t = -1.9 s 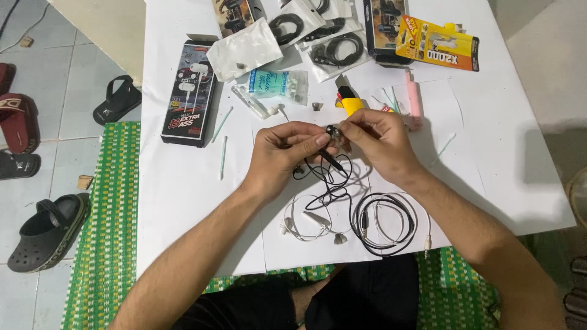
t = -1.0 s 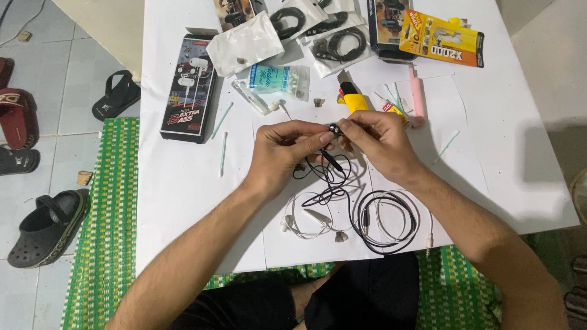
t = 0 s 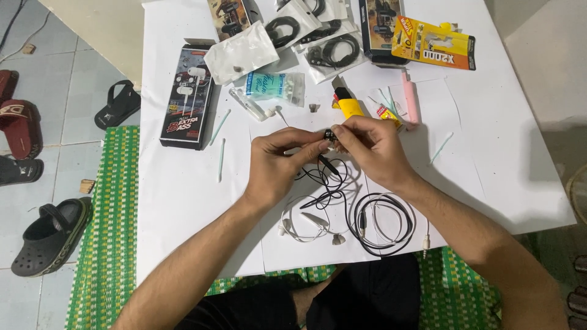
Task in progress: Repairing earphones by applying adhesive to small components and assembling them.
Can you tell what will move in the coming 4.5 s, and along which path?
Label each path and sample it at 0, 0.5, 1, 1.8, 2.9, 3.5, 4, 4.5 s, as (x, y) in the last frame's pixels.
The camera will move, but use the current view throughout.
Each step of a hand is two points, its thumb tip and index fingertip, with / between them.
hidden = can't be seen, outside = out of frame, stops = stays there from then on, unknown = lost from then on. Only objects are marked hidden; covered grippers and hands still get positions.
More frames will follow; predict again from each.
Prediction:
black wired earphones: (331, 180) (332, 181) (329, 181) (323, 181) (327, 180) (324, 177) (319, 182) (318, 179)
left hand: (327, 146)/(324, 135) (327, 147)/(326, 138) (327, 147)/(325, 132) (321, 147)/(327, 135) (325, 149)/(328, 136) (315, 141)/(322, 138) stops
right hand: (337, 130)/(335, 146) (334, 130)/(334, 147) (336, 131)/(333, 149) (339, 138)/(330, 127) (336, 132)/(338, 137) (332, 131)/(337, 140) (333, 127)/(339, 141) (332, 138)/(329, 123)

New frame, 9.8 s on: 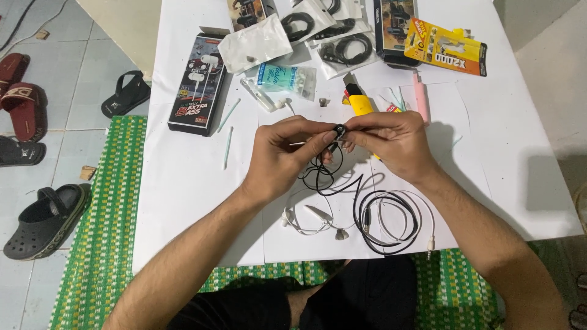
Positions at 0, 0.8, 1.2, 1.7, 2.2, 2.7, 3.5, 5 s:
left hand: (331, 138)/(335, 126) (329, 136)/(334, 125) (329, 136)/(335, 124) (328, 130)/(331, 112) (330, 133)/(333, 122) (328, 129)/(332, 113) (323, 128)/(335, 109) (335, 142)/(336, 116)

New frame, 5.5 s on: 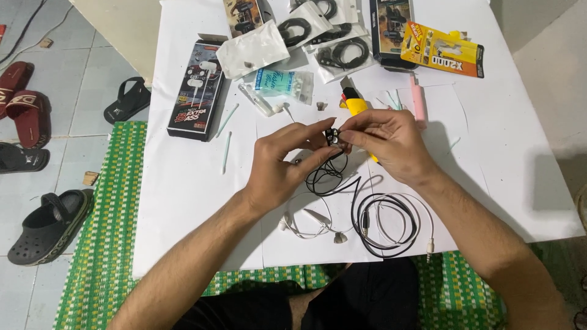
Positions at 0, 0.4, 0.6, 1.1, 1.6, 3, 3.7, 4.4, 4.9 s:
black wired earphones: (327, 176) (328, 175) (329, 175) (329, 177) (332, 180) (341, 175) stops
left hand: (335, 150)/(333, 122) (334, 151)/(336, 125) (336, 153)/(336, 128) (333, 146)/(339, 132) (332, 153)/(335, 134) (335, 146)/(332, 131) (322, 147)/(327, 139) (321, 145)/(327, 138) (328, 144)/(332, 134)
right hand: (347, 135)/(344, 128) (345, 138)/(346, 131) (344, 138)/(344, 132) (346, 138)/(347, 134) (345, 146)/(345, 138) (340, 149)/(341, 140) (337, 148)/(333, 141) (338, 147)/(333, 141) (333, 152)/(329, 143)

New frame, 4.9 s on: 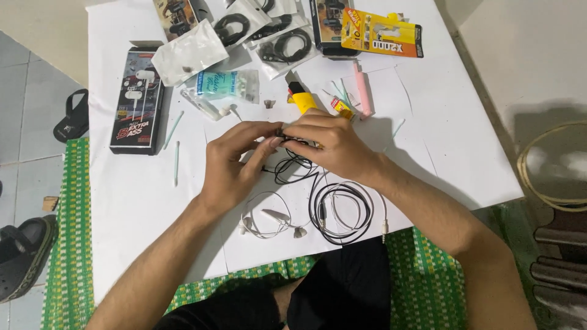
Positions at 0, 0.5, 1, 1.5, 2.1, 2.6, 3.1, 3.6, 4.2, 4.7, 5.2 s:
black wired earphones: (295, 169) (296, 161) (295, 165) (304, 173) (302, 179) (303, 178) (301, 176) (308, 178) stops
yellow super glue tube: (341, 108) (341, 108) (343, 108) (311, 126) (316, 139) (316, 135) (324, 133) (326, 129) (335, 121) (334, 124) (331, 125)
left hand: (277, 138)/(280, 127) (264, 131)/(267, 124) (279, 145)/(273, 126) (285, 164)/(285, 150) (282, 158)/(286, 149) (283, 154)/(291, 144) (278, 141)/(290, 133) (281, 146)/(293, 145) (286, 147)/(295, 151) stops
right hand: (288, 143)/(281, 135) (340, 84)/(340, 72) (334, 110)/(337, 106) (312, 130)/(300, 121) (305, 161)/(299, 146) (308, 153)/(303, 142) (319, 146)/(314, 121) (323, 145)/(313, 135) (328, 141)/(322, 132) stops

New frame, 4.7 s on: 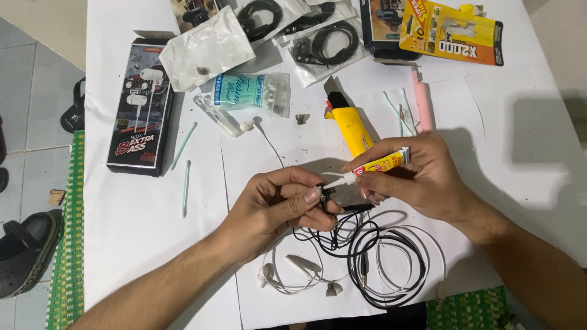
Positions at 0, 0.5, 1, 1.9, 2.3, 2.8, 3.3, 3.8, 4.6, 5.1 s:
black wired earphones: (339, 231) (337, 232) (327, 236) stops

